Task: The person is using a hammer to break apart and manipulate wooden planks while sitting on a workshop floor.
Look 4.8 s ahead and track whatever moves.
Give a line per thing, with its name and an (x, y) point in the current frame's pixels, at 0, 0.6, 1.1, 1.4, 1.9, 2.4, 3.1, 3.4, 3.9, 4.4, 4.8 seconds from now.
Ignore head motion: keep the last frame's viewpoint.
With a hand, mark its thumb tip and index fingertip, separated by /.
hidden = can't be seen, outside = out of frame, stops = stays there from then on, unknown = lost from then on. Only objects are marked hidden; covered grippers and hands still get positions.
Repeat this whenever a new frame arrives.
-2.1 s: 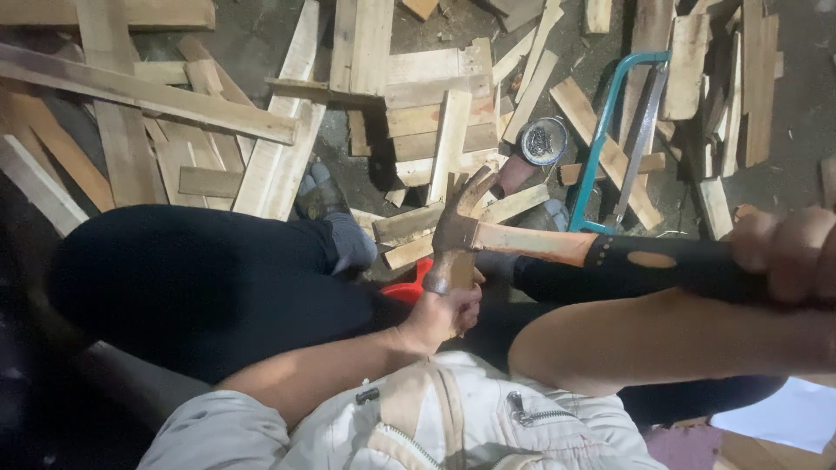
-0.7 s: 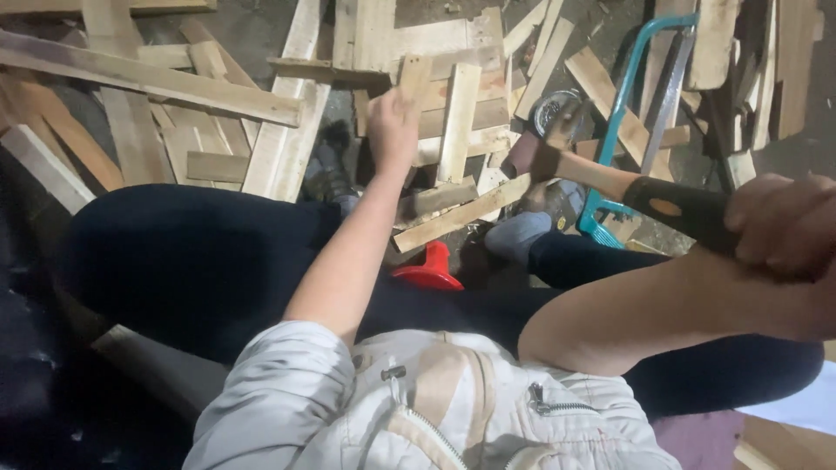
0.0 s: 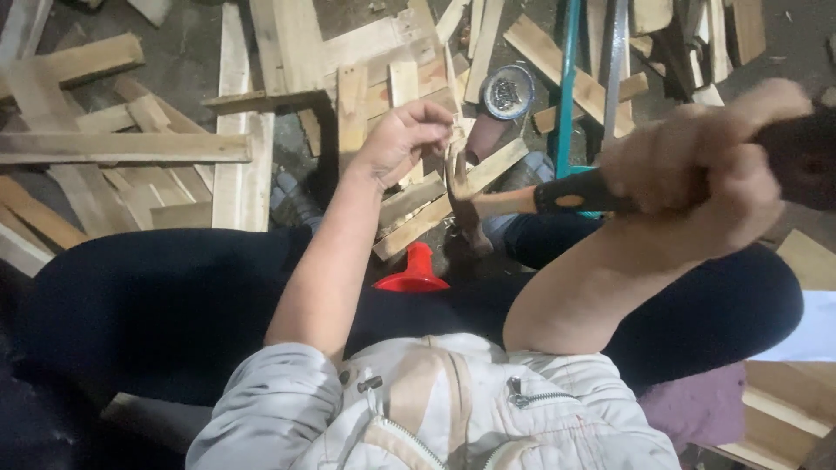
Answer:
claw hammer with black grip: (542, 197) (609, 197) (572, 178) (525, 185) (503, 181) (498, 168) (487, 154) (439, 126) (414, 106) (399, 108) (394, 105)
short tan plank with nail holes: (353, 115) (353, 115) (353, 115) (353, 115) (353, 115) (336, 123) (262, 61) (104, 2) (75, 205) (192, 219) (180, 196)
short pale plank: (405, 94) (401, 99) (402, 108) (372, 58) (335, 71) (364, 116) (269, 54) outside (109, 191) (209, 223) (218, 196)
left hand: (442, 133)/(449, 120) (425, 109)/(418, 91) (410, 114)/(412, 115) (389, 66)/(379, 61) (359, 92)/(335, 64) (376, 162)/(344, 129) (319, 100)/(319, 72) (212, 2)/outside (145, 221)/(106, 187) (238, 237)/(209, 231) (239, 220)/(201, 210)
right hand: (727, 165)/(717, 159) (816, 200)/(779, 229) (758, 160)/(724, 162) (723, 171)/(687, 163) (681, 152)/(647, 143) (648, 112)/(616, 132) (629, 67)/(613, 88) (477, 59)/(486, 59) (409, 75)/(413, 74) (392, 71)/(403, 75) (384, 67)/(400, 77)

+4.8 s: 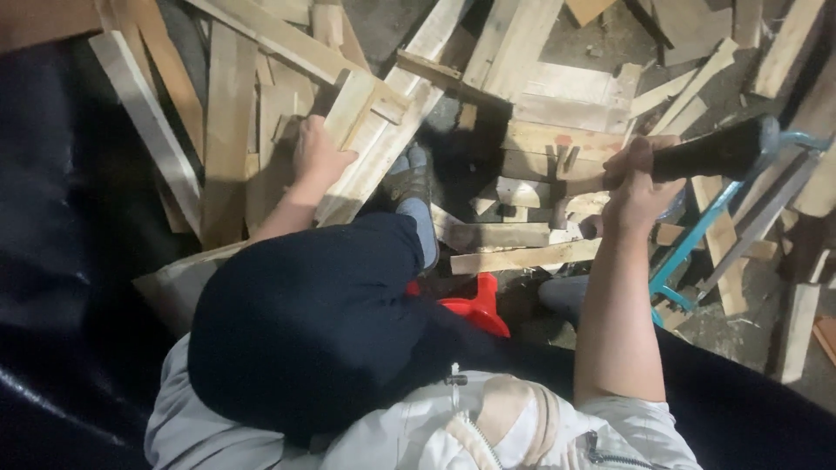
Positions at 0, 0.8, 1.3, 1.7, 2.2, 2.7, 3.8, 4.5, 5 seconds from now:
claw hammer with black grip: (617, 176) (686, 330) (672, 332) (659, 332) (640, 322) (589, 323) (699, 242) (653, 225) (649, 215)
short tan plank with nail holes: (337, 117) (542, 128) (570, 111) (605, 126) (596, 121) hidden hidden hidden hidden
short pale plank: (345, 120) (566, 136) (603, 138) (642, 148) (626, 145) (601, 146) (591, 140) stops
left hand: (352, 155)/(323, 125) (554, 150)/(511, 123) (562, 159)/(546, 119) (579, 170)/(584, 131) (570, 188)/(601, 200) (527, 179)/(571, 188) (551, 197)/(577, 127) stops
right hand: (642, 141)/(641, 155) (698, 324)/(683, 346) (660, 324)/(638, 337) (646, 324)/(624, 337) (613, 321)/(602, 315) (549, 339)/(561, 311) (640, 223)/(663, 211) (618, 207)/(618, 210) (607, 203)/(611, 206)

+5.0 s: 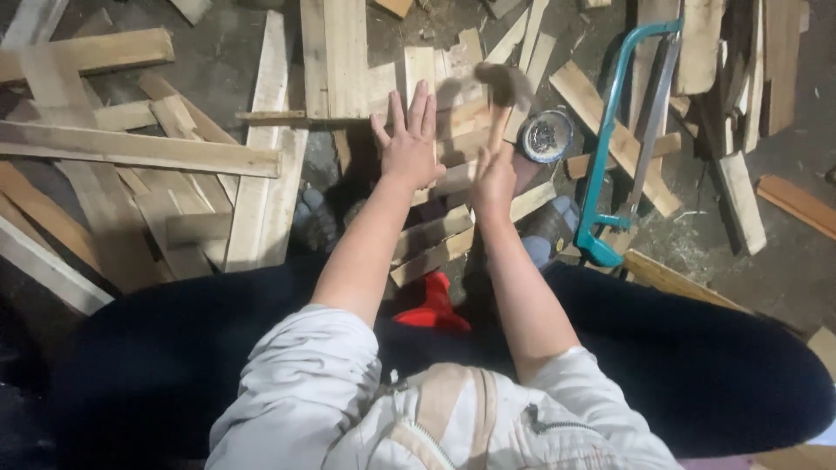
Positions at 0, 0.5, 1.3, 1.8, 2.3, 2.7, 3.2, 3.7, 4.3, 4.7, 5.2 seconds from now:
claw hammer with black grip: (494, 150) (515, 139) (489, 168) (472, 181) (466, 256) (466, 256) (466, 256) (466, 256) (466, 256) (466, 256) (480, 184)
short pale plank: (419, 102) (417, 100) (420, 136) stops
nailed wooden frame with end boards: (334, 59) (334, 59) (331, 47) (324, 25) (382, 63) (410, 99) (455, 128) (412, 63) (456, 92) (438, 80) (368, 68)
left hand: (438, 167)/(427, 94) (437, 165)/(424, 92) (360, 74)/(287, 43) outside outside (401, 50)/outside (422, 92)/(524, 17) (342, 70)/(341, 64) (438, 71)/(446, 53) (451, 44)/(455, 22) (357, 103)/(354, 89)
right hand: (484, 152)/(492, 152) (505, 139)/(511, 139) (482, 169)/(493, 161) (468, 183)/(484, 170) (483, 120)/(506, 91) (481, 185)/(480, 138) (517, 216)/(493, 170) (654, 158)/(663, 115) (572, 157)/(571, 134) (543, 129)/(568, 102) (468, 186)/(482, 175)

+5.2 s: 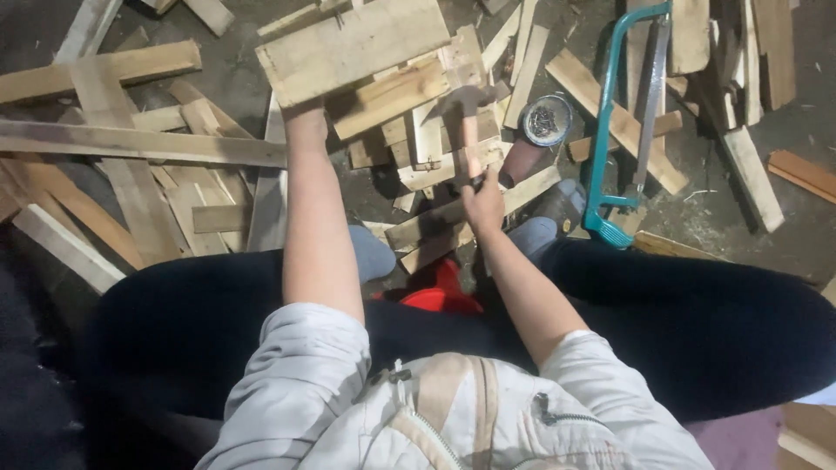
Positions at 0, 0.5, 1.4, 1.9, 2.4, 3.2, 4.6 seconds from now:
claw hammer with black grip: (475, 172) (470, 155) (462, 136) (453, 151) (454, 157) (477, 152) (466, 174)
nailed wooden frame with end boards: (366, 72) (375, 82) (386, 83) (395, 85) (401, 86) (387, 84) (398, 75)
left hand: (357, 110)/(355, 97) (332, 145)/(326, 133) (355, 59)/(344, 45) (347, 54)/(340, 46) (353, 56)/(346, 62) (348, 58)/(341, 58) (365, 54)/(342, 45)
right hand: (467, 188)/(479, 177) (485, 158)/(479, 167) (470, 137)/(481, 140) (466, 156)/(480, 150) (467, 158)/(478, 159) (504, 143)/(494, 150) (475, 172)/(488, 167)

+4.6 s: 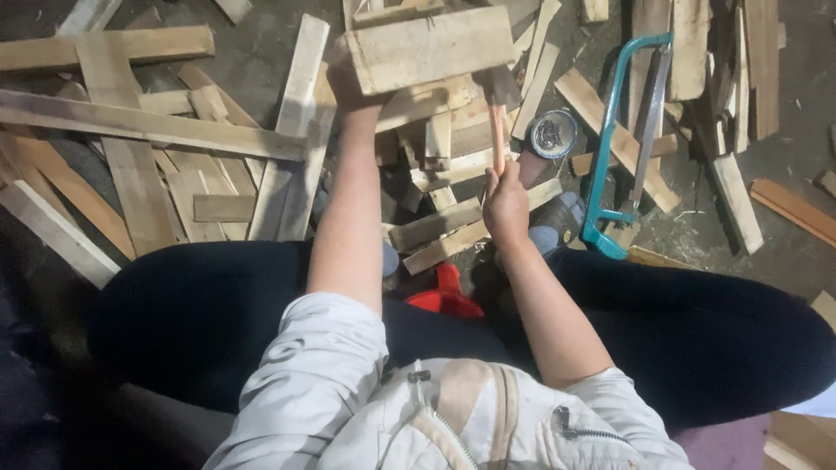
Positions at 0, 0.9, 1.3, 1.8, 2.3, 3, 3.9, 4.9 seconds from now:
claw hammer with black grip: (500, 170) (502, 168) (507, 166) (493, 153) (574, 165) (669, 204) (681, 204) (707, 221)
nailed wooden frame with end boards: (421, 72) (429, 79) (417, 68) (389, 62) (346, 85) (391, 99) (395, 105) (441, 112)
left hand: (390, 49)/(368, 37) (381, 54)/(365, 50) (387, 81)/(355, 52) (345, 60)/(339, 58) (322, 83)/(333, 77) (366, 98)/(373, 99) (367, 105)/(369, 107) (411, 111)/(406, 128)
right hand: (489, 174)/(502, 170) (493, 168)/(501, 173) (499, 165)/(503, 170) (480, 159)/(495, 144) (553, 171)/(576, 147) outside/(795, 202) outside/(810, 163) outside

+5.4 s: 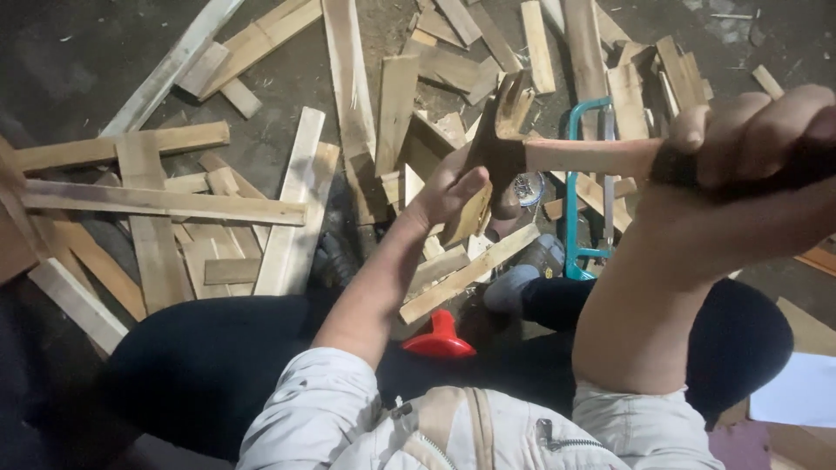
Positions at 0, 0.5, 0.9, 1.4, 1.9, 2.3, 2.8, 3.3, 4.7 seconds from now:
claw hammer with black grip: (653, 159) (601, 161) (556, 188) (584, 186) (625, 189) (666, 197) (653, 208) (657, 210) (570, 191)
nailed wooden frame with end boards: (438, 150) (453, 175) (421, 153) (361, 194) (397, 170) (453, 160) (453, 160) (453, 160) (407, 164)
left hand: (485, 176)/(503, 156) (456, 143)/(499, 148) (419, 129)/(441, 121) (427, 175)/(422, 167) (458, 136)/(447, 108) (552, 193)/(548, 180) (541, 176)/(541, 171) (512, 140)/(510, 118) (435, 193)/(435, 188)
right hand: outside/(782, 159) (789, 192)/(791, 190) (798, 277)/(764, 290) (712, 174)/(696, 169) (773, 195)/(748, 191) (803, 229)/(772, 220) (685, 183)/(677, 192) (734, 196)/(728, 191) (813, 200)/(765, 178)

